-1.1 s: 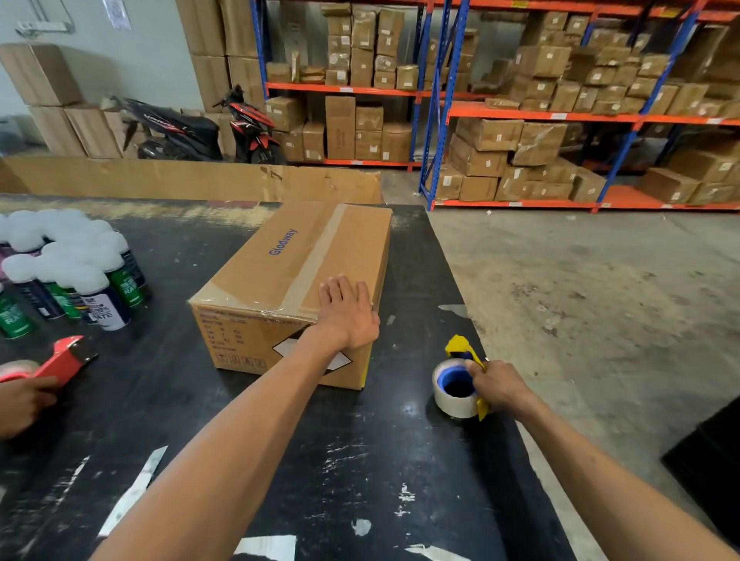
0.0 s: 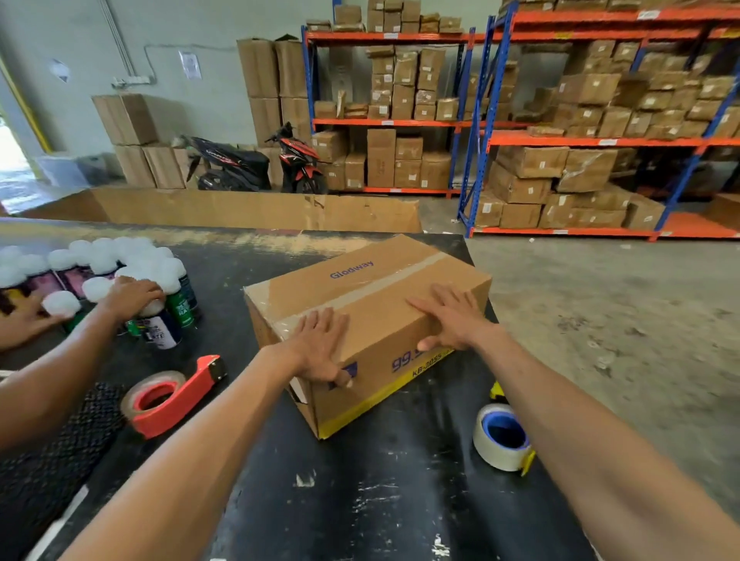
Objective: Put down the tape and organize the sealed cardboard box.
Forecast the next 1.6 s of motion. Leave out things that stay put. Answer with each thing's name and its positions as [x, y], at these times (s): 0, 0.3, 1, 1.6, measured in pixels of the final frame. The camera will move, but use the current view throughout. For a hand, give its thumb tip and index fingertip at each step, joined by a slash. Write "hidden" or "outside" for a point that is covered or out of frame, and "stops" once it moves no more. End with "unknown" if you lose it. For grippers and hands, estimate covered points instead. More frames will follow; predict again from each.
left hand: [353, 379]/[345, 309] [302, 375]/[303, 302] [296, 367]/[304, 296] [294, 368]/[305, 296]
right hand: [416, 342]/[408, 296] [395, 339]/[394, 303] [426, 341]/[443, 305] [427, 347]/[447, 309]

